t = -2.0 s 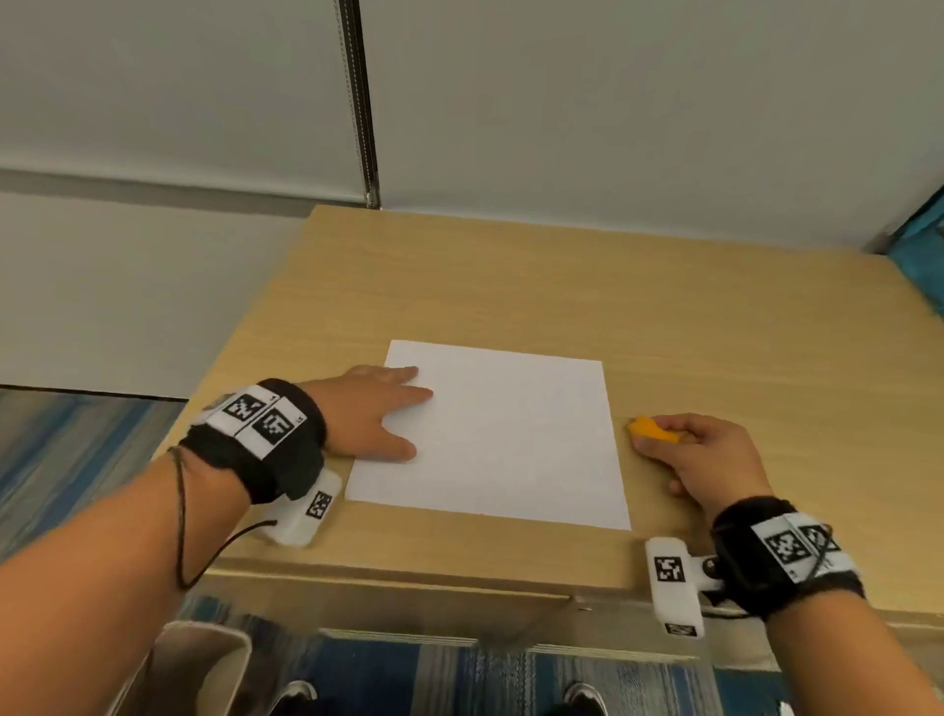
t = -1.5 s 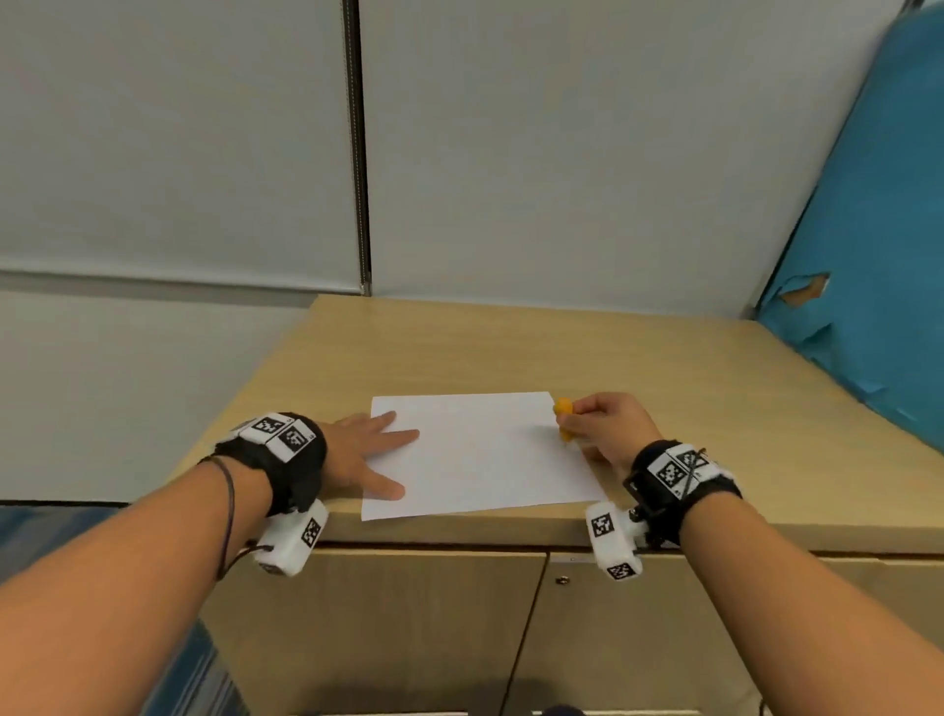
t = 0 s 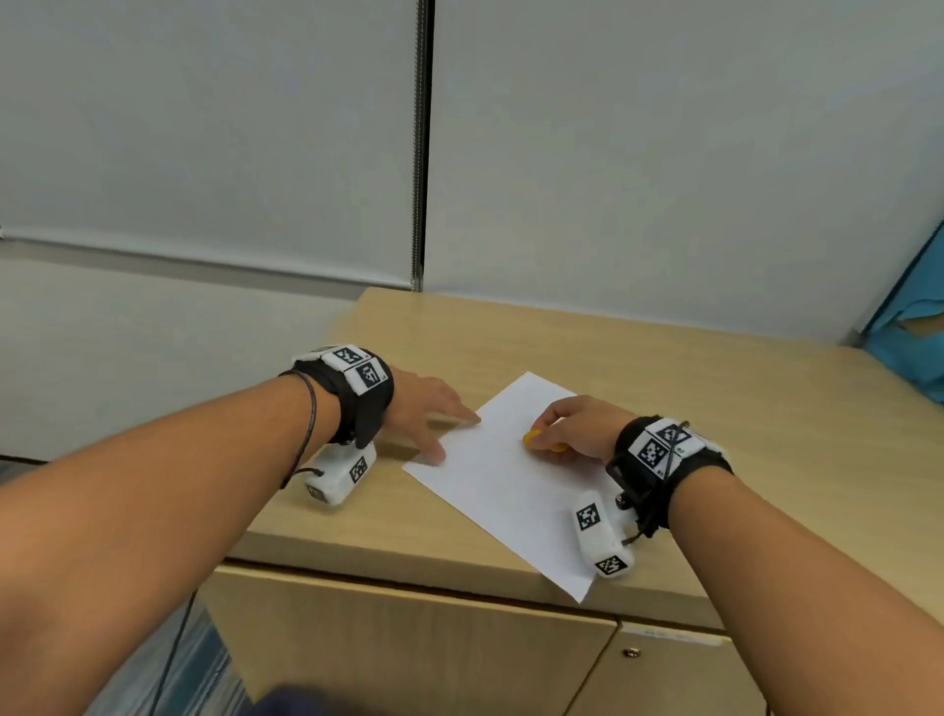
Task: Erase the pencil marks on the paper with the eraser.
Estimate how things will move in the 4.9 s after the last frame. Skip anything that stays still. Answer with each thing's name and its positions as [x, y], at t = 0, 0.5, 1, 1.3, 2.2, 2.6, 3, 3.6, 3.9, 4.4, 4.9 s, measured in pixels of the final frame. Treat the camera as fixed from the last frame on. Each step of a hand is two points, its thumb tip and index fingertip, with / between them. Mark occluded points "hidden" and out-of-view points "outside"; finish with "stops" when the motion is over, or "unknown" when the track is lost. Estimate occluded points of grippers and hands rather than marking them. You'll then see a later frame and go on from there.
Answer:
orange eraser: [543, 441] [470, 440] [460, 439] [461, 439] [465, 437] [480, 435] [473, 457] [481, 435] [483, 435] [489, 435] [488, 448]
left hand: [443, 456]/[477, 414] [438, 496]/[482, 422] stops
right hand: [529, 446]/[536, 440] [456, 457]/[467, 442] [447, 453]/[459, 437] [447, 456]/[456, 441] [452, 449]/[470, 440] [467, 450]/[485, 442] [461, 473]/[474, 457] [467, 453]/[481, 442] [470, 455]/[482, 441] [476, 453]/[490, 441] [479, 466]/[494, 453]

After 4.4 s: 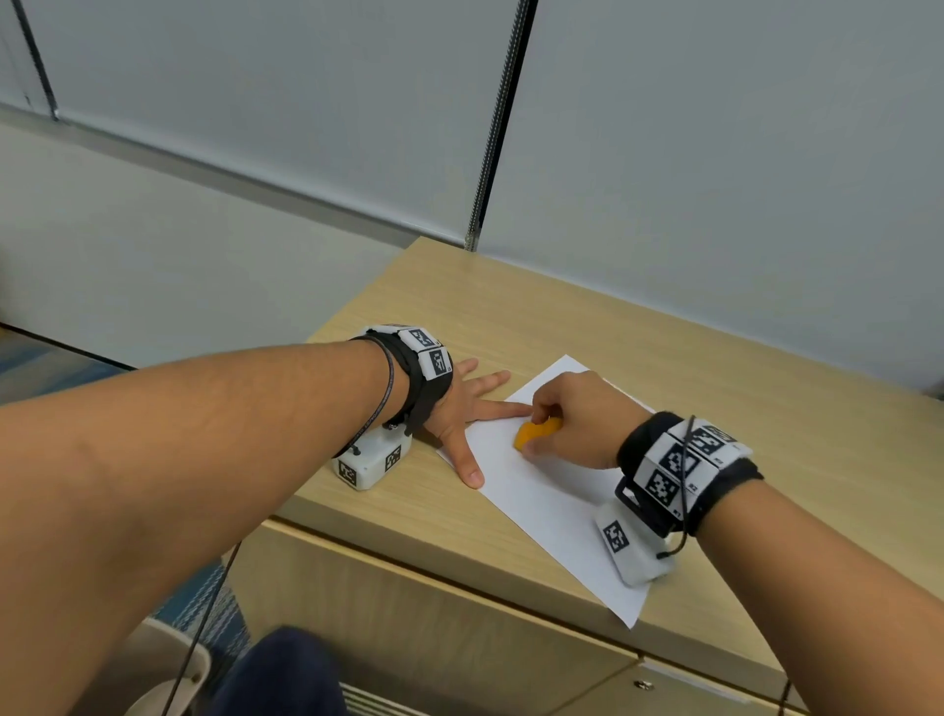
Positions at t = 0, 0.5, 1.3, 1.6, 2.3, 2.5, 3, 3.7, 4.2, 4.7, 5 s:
orange eraser: [537, 431] [533, 445] [534, 432] [535, 432] [583, 448] [582, 444] [579, 433] [562, 463] [570, 443] [575, 445] [569, 458]
left hand: [470, 486]/[526, 402] [469, 487]/[525, 403] [473, 486]/[524, 400] [473, 486]/[524, 402] [482, 489]/[529, 404] [493, 504]/[562, 429] [508, 505]/[561, 422] stops
right hand: [518, 447]/[535, 436] [519, 462]/[537, 450] [513, 451]/[530, 438] [517, 452]/[534, 439] [565, 460]/[592, 454] [564, 456]/[587, 454] [556, 442]/[588, 448] [543, 477]/[573, 471] [550, 460]/[578, 453] [554, 461]/[592, 457] [548, 472]/[579, 466]

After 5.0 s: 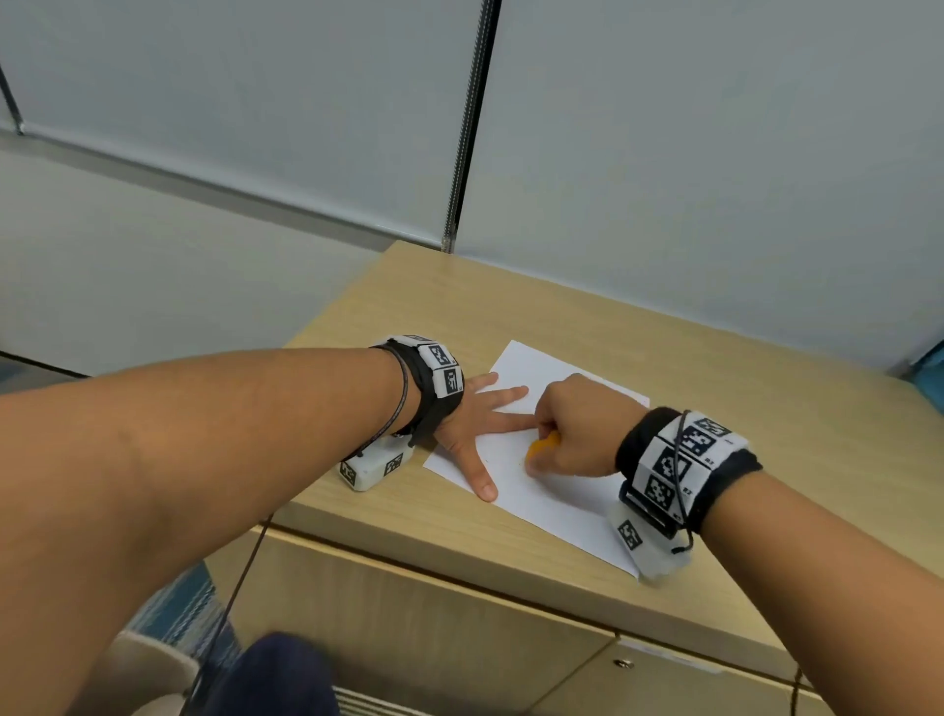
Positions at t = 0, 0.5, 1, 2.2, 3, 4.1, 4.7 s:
orange eraser: [543, 447] [544, 440] [532, 434] [519, 434] [543, 451] [573, 450] [571, 448]
left hand: [484, 498]/[539, 415] [485, 500]/[537, 417] [485, 499]/[533, 416] [486, 499]/[530, 416] [481, 500]/[536, 414] [519, 524]/[574, 435] [512, 520]/[571, 435]
right hand: [523, 462]/[553, 455] [522, 453]/[554, 457] [512, 445]/[542, 444] [504, 445]/[532, 443] [528, 477]/[537, 458] [551, 466]/[568, 459] [550, 466]/[583, 464]

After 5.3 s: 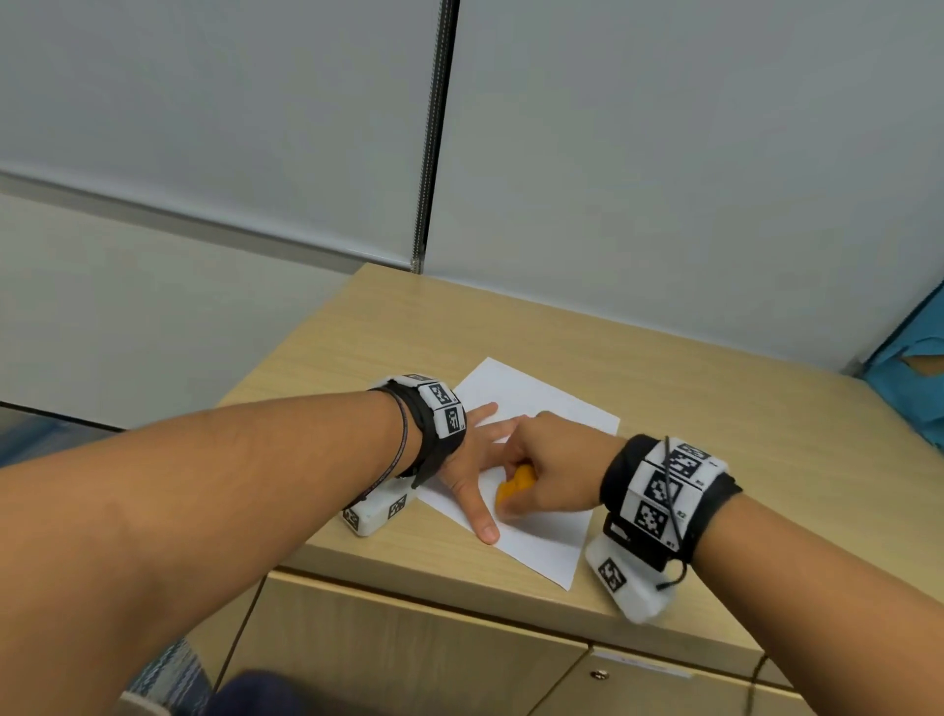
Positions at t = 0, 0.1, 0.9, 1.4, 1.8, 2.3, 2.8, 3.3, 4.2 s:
white sheet of paper: [524, 462] [524, 462] [524, 462] [524, 462] [524, 462] [524, 462] [518, 465] [531, 498] [535, 511]
orange eraser: [516, 484] [527, 463] [526, 461] [520, 485] [524, 462] [530, 456] [546, 468] [527, 496] [477, 448]
left hand: [489, 543]/[529, 461] [486, 541]/[534, 451] [487, 540]/[534, 447] [484, 538]/[531, 451] [487, 541]/[533, 452] [487, 542]/[536, 445] [457, 515]/[509, 419] [449, 493]/[479, 419] [441, 515]/[481, 429]
right hand: [499, 501]/[529, 489] [508, 482]/[542, 473] [507, 480]/[536, 474] [501, 503]/[530, 492] [503, 480]/[535, 474] [512, 472]/[544, 470] [536, 474]/[568, 475] [513, 496]/[548, 503] [466, 474]/[468, 454]

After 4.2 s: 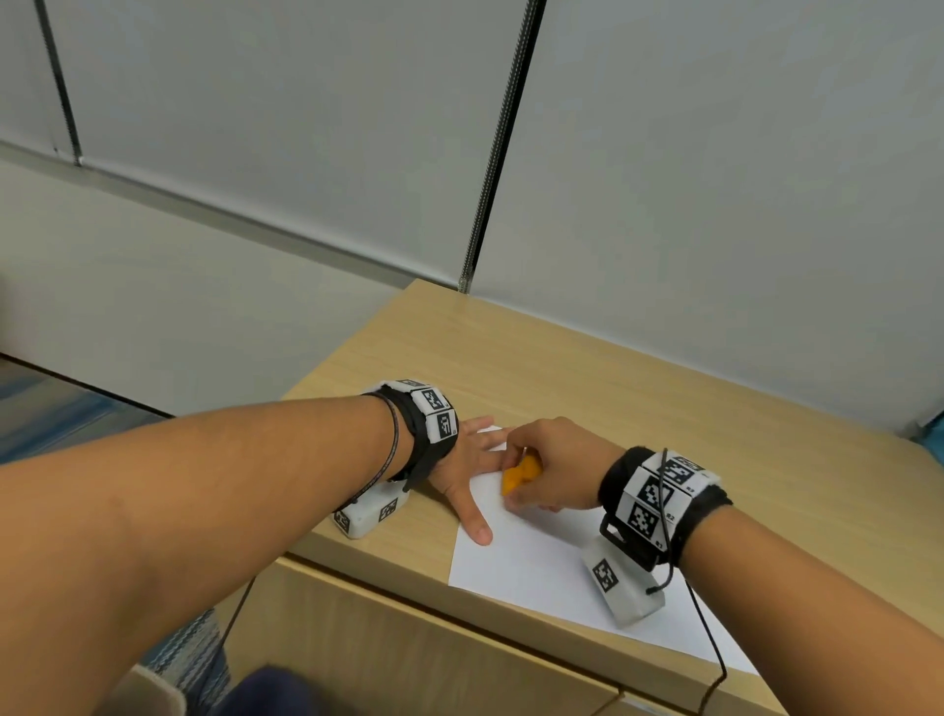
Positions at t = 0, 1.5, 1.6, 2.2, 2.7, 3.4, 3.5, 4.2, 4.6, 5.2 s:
white sheet of paper: [578, 546] [578, 546] [578, 546] [578, 546] [583, 541] [582, 515] stops
orange eraser: [521, 472] [516, 499] [524, 465] [524, 471] [551, 489] [538, 485] [536, 494] [518, 520] [534, 504] [565, 507]
left hand: [480, 536]/[523, 453] [480, 538]/[522, 459] [480, 538]/[526, 453] [481, 536]/[527, 453] [480, 531]/[526, 444] [474, 551]/[533, 466] [476, 551]/[533, 468] [480, 552]/[520, 484] [478, 552]/[534, 470] [478, 555]/[539, 464]
right hand: [508, 497]/[511, 477] [497, 534]/[504, 507] [504, 495]/[515, 475] [503, 497]/[515, 480] [538, 513]/[537, 488] [517, 496]/[535, 488] [519, 505]/[534, 495] [502, 537]/[509, 515] [515, 525]/[522, 506] [539, 530]/[551, 513]

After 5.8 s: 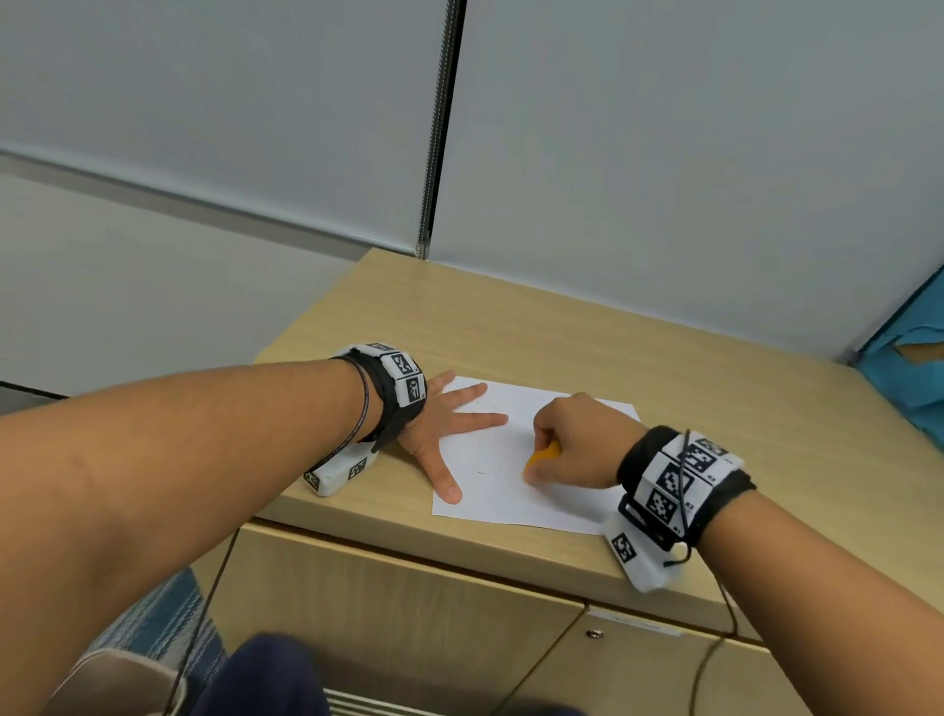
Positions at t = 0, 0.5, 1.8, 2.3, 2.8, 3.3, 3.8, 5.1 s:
orange eraser: [544, 456] [515, 469] [494, 462] [504, 445] [507, 467] [539, 412] [597, 444] [575, 442]
left hand: [447, 502]/[501, 414] [448, 499]/[500, 413] [448, 499]/[498, 415] [448, 498]/[499, 412] [448, 498]/[499, 411] [450, 498]/[501, 412] [448, 500]/[501, 414] [525, 474]/[548, 413]
right hand: [522, 470]/[541, 460] [493, 483]/[510, 469] [475, 479]/[487, 463] [485, 466]/[496, 450] [489, 483]/[503, 468] [522, 423]/[534, 414] [586, 451]/[593, 447] [571, 448]/[591, 445]

